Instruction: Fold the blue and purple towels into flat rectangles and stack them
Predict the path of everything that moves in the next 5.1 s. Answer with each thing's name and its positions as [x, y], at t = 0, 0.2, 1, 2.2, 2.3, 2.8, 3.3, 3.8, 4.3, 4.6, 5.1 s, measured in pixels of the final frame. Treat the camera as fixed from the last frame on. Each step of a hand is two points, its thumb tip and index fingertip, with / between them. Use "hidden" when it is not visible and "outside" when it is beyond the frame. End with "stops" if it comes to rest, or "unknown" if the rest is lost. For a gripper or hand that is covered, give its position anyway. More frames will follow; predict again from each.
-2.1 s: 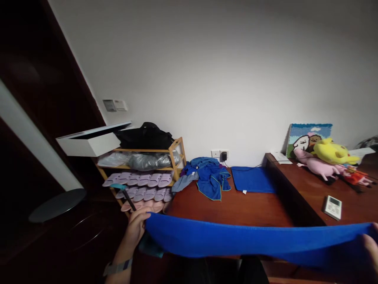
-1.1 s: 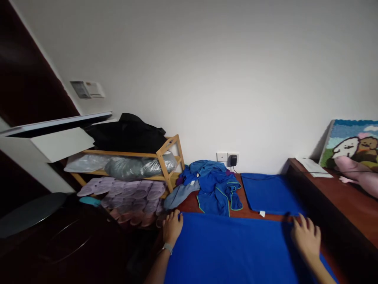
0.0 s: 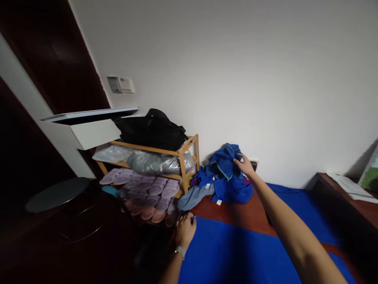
plain blue towel: [254, 256] [255, 262] [262, 278] outside stops
blue towel with green trim: [226, 160] [224, 171] stops
left hand: [193, 217]/[194, 219] [193, 216]/[194, 219] [199, 212]/[198, 210] [210, 226]/[209, 213] [205, 223]/[203, 212] [212, 233]/[210, 219] [210, 230]/[209, 217] [204, 272]/[207, 251] [203, 275]/[203, 252] [201, 273]/[203, 250] outside
right hand: [236, 158]/[238, 155] [248, 193]/[246, 190] [316, 256]/[314, 240] [326, 261]/[327, 246] [326, 260]/[327, 246] [233, 248]/[234, 230] [324, 263]/[322, 247] [253, 283]/[252, 255] outside outside [337, 255]/[327, 243]

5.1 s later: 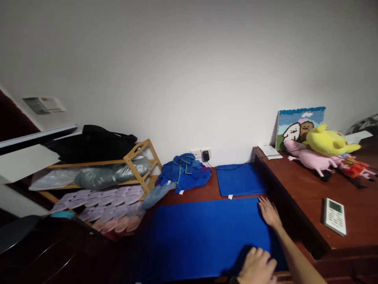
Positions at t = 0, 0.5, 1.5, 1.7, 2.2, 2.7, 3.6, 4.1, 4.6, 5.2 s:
plain blue towel: [210, 235] [210, 236] [168, 251] [170, 248] [164, 252] [140, 264] outside [231, 261] [196, 242] [194, 238]
left hand: [275, 273]/[273, 264] [280, 265]/[282, 260] outside outside outside outside outside outside [156, 279]/[158, 282] [149, 279]/[154, 277]
right hand: [259, 203]/[257, 198] [263, 200]/[261, 200] [157, 213]/[151, 215] [157, 216]/[153, 218] [155, 210]/[155, 210] [188, 204]/[194, 195] [258, 231]/[256, 225] [220, 192]/[213, 187] [212, 249]/[211, 235] [221, 261]/[224, 241]

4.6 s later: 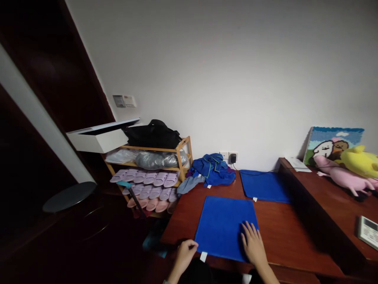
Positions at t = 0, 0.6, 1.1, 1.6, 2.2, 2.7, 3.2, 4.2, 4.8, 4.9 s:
left hand: [199, 242]/[199, 246] [192, 242]/[194, 243] [227, 225]/[228, 214] [232, 214]/[232, 205] [213, 200]/[212, 193] [235, 204]/[235, 195] [213, 202]/[209, 194] [206, 218]/[201, 208] [247, 231]/[245, 217] [242, 232]/[239, 218]
right hand: [241, 234]/[239, 224] [249, 246]/[250, 232] [248, 223]/[248, 213] [241, 206]/[245, 198] [241, 204]/[244, 197] [241, 204]/[243, 197] [241, 204]/[243, 197] [242, 213]/[245, 206] [245, 233]/[245, 220] [245, 232]/[246, 220]

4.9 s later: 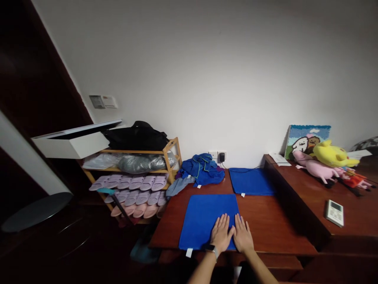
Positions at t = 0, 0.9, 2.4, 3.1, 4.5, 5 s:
left hand: [232, 228]/[229, 215] [238, 235]/[236, 220] [224, 220]/[221, 209] [195, 222]/[189, 212] [196, 212]/[192, 204] [221, 204]/[219, 196]
right hand: [235, 228]/[235, 217] [236, 241]/[235, 227] [233, 221]/[235, 211] [231, 211]/[233, 203] [229, 201]/[231, 194] [229, 203]/[231, 196]

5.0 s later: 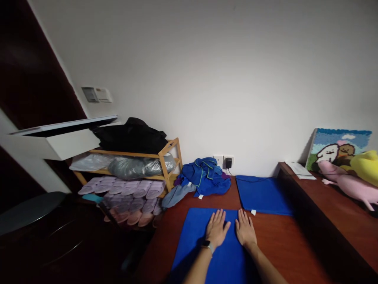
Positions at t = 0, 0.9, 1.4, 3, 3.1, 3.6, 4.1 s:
plain blue towel: [211, 245] [211, 245] [211, 245] [211, 245] [211, 245] [199, 259] outside
folded plain blue towel: [263, 195] [263, 195] [263, 195] [265, 203] [268, 212] [272, 232] [272, 232]
left hand: [227, 222]/[225, 210] [228, 230]/[227, 216] [192, 242]/[186, 227] unknown
right hand: [237, 221]/[239, 211] [237, 231]/[240, 220] [238, 232]/[241, 220] [255, 222]/[257, 212] [256, 233]/[257, 221] outside/[229, 278] outside

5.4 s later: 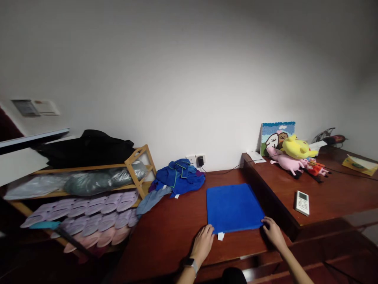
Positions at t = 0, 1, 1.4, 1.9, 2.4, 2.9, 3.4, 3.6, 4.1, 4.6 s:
plain blue towel: [233, 207] [234, 208] [236, 206] [236, 187] [241, 186] stops
blue towel with green trim: [178, 171] [178, 171] [178, 171] [178, 171] [174, 174] [165, 153] [188, 269] outside outside outside
left hand: [212, 232]/[216, 229] [208, 241]/[213, 228] [155, 239]/[158, 227] [152, 240]/[156, 228] [151, 244]/[155, 229] [149, 243]/[153, 230] unknown
right hand: [265, 223]/[261, 221] [260, 219]/[259, 216] [227, 218]/[228, 207] [227, 194]/[229, 189] [181, 187]/[180, 181] [166, 136]/[167, 122] [168, 151]/[165, 128] [176, 198]/[176, 161] [202, 226]/[207, 196] [204, 209]/[209, 201]

